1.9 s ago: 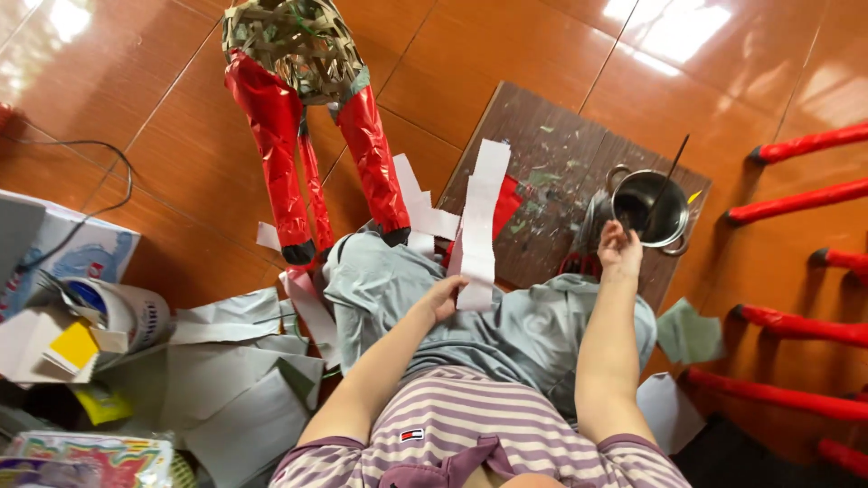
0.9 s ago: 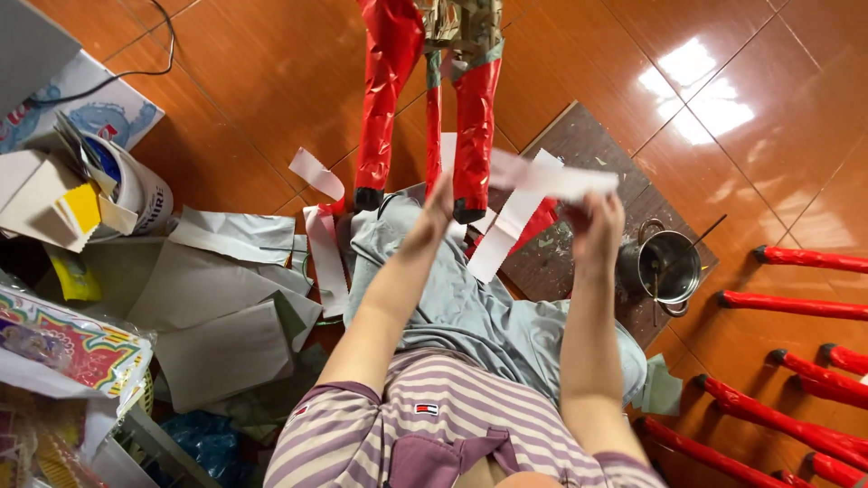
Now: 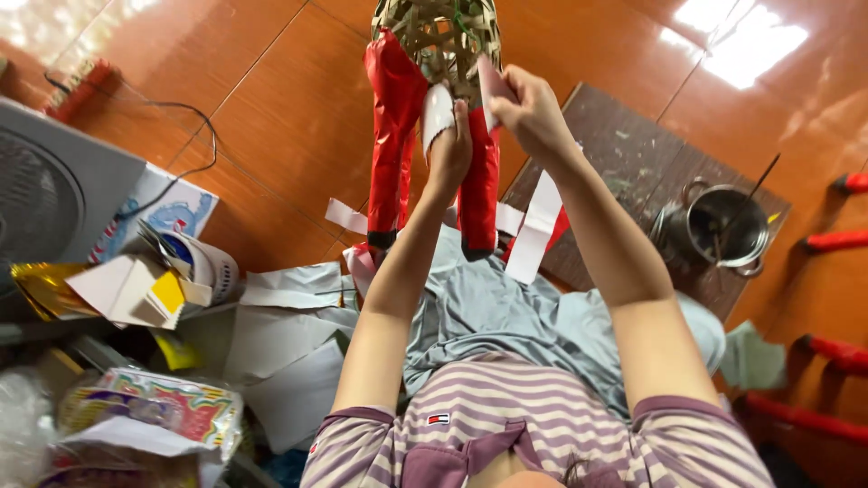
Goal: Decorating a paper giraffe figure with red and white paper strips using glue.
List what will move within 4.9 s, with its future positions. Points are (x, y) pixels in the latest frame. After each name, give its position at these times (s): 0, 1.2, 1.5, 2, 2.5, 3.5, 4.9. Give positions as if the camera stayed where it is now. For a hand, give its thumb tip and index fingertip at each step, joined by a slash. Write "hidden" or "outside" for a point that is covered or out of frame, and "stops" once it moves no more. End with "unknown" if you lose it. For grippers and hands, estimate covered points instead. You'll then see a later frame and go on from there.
woven bamboo giraffe figure with red legs: (437, 88) (453, 83) (442, 77) (452, 81) (454, 73) (454, 80) (460, 110)
red and white paper strip: (448, 108) (455, 91) (456, 92) (496, 76) (490, 74) (483, 84) hidden
left hand: (461, 101)/(458, 94) (435, 92)/(455, 83) (444, 87)/(451, 91) (478, 109)/(480, 52) (502, 110)/(495, 49) (500, 180)/(460, 138) (515, 279)/(497, 261)
right hand: (495, 101)/(494, 101) (454, 106)/(458, 105) (507, 84)/(497, 82) (490, 92)/(503, 81) (502, 77)/(496, 89) (493, 86)/(468, 83) (693, 286)/(716, 267)

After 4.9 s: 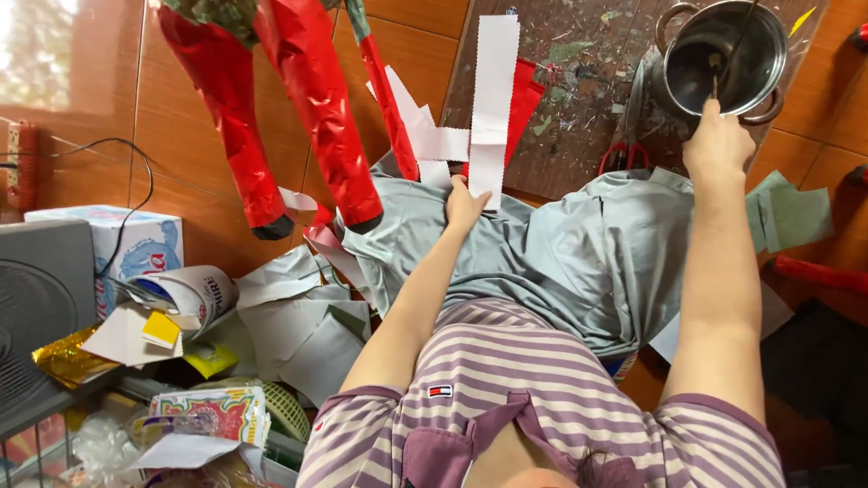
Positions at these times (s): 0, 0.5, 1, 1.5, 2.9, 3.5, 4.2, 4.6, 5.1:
woven bamboo giraffe figure with red legs: (264, 54) (264, 54) (264, 54) (264, 54) (264, 54) (264, 54) outside outside outside
red and white paper strip: (491, 111) (489, 109) (490, 108) (488, 121) (489, 66) outside outside outside outside
wooden glue brush: (715, 84) (714, 105) (507, 107) (491, 173) (687, 90) stops
left hand: (488, 191)/(465, 177) (475, 193)/(462, 180) (478, 199)/(477, 182) (479, 203)/(484, 191) (470, 85)/(476, 68) outside outside outside outside
right hand: (687, 144)/(713, 113) (724, 135)/(718, 128) (548, 133)/(542, 127) (522, 210)/(515, 189) (483, 80)/(474, 77) outside outside outside outside

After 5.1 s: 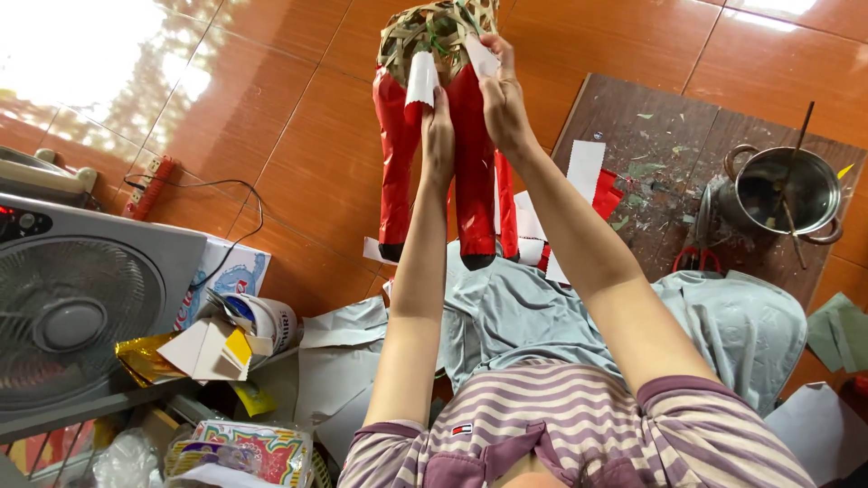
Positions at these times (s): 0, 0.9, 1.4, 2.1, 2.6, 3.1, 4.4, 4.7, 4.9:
woven bamboo giraffe figure with red legs: (434, 89) (458, 103) (455, 115) (469, 115) (484, 107) (496, 91) (461, 126) (471, 145) (435, 137)
red and white paper strip: (454, 79) (456, 96) (448, 93) (492, 92) (478, 104) (473, 102) (493, 117) hidden hidden
left hand: (435, 89)/(436, 82) (443, 105)/(449, 94) (475, 124)/(468, 106) (478, 132)/(468, 77) (505, 153)/(438, 107) (506, 154)/(443, 105) (522, 196)/(477, 162) (463, 208)/(500, 211) (516, 272)/(527, 262)
right hand: (482, 79)/(478, 41) (476, 96)/(470, 81) (475, 84)/(461, 59) (495, 98)/(489, 101) (499, 92)/(490, 95) (493, 95)/(494, 111) (474, 109)/(498, 81) (537, 157)/(542, 144) (556, 275)/(560, 252)

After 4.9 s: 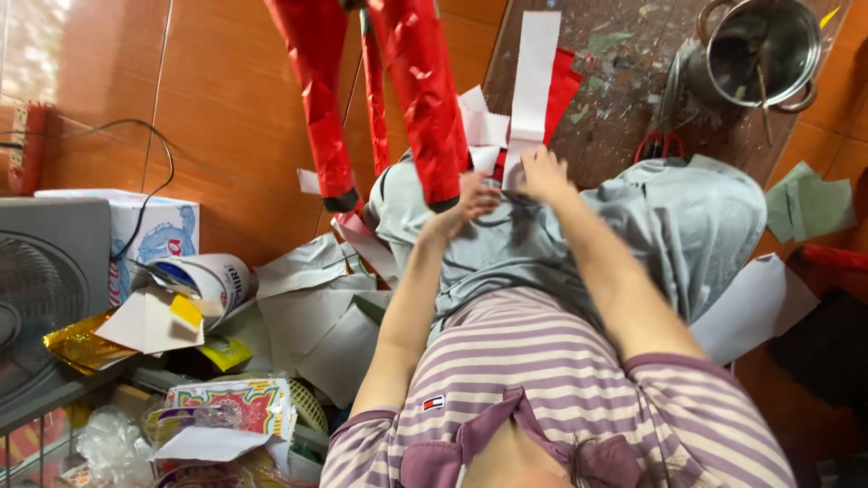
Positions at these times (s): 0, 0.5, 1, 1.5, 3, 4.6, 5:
red and white paper strip: (530, 95) (520, 113) (509, 100) (515, 123) (498, 119) (371, 288) outside
wooden glue brush: (764, 103) (764, 103) (751, 83) (761, 67) (539, 205) (725, 138) (725, 138)
left hand: (479, 193)/(489, 179) (505, 173)/(499, 184) (511, 183)/(501, 179) (512, 198)/(512, 185) (503, 156)/(516, 152) (460, 142)/(465, 94) (382, 212)/(358, 157)
right hand: (521, 185)/(524, 159) (522, 178)/(523, 175) (706, 118)/(737, 89) (779, 94)/(769, 92) (565, 247)/(559, 229) unknown

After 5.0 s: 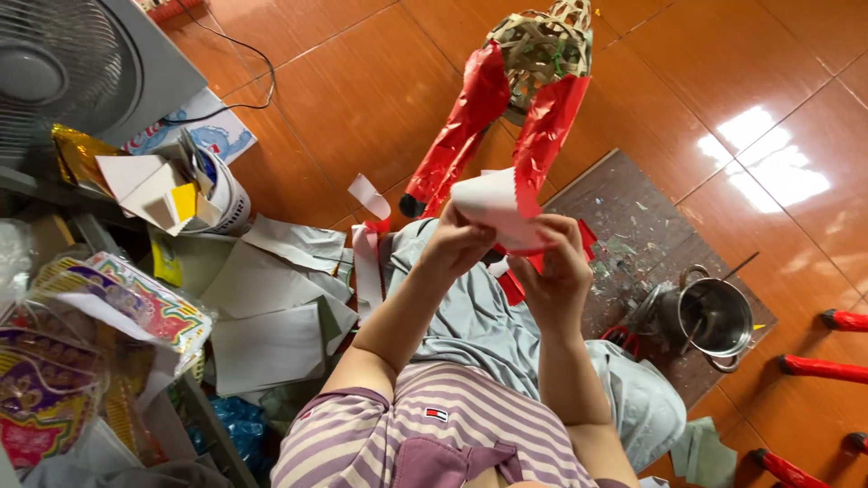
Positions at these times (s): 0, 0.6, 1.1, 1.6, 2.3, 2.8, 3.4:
woven bamboo giraffe figure with red legs: (522, 108) (522, 108) (522, 108) (522, 108) (575, 95) (586, 100) (600, 103)
red and white paper strip: (499, 206) (368, 247) (515, 159) (535, 133) (560, 123) (554, 89) (549, 72)
left hand: (485, 232)/(495, 190) (335, 234)/(346, 223) (434, 170)/(440, 156) (467, 89)/(470, 84) (535, 76)/(529, 76) (530, 110)/(547, 89) (541, 92)/(551, 65)
right hand: (509, 256)/(529, 222) (442, 294)/(443, 292) (561, 148)/(555, 144) (595, 130)/(592, 129) (593, 109)/(586, 113) (567, 63)/(567, 84) (559, 43)/(563, 68)

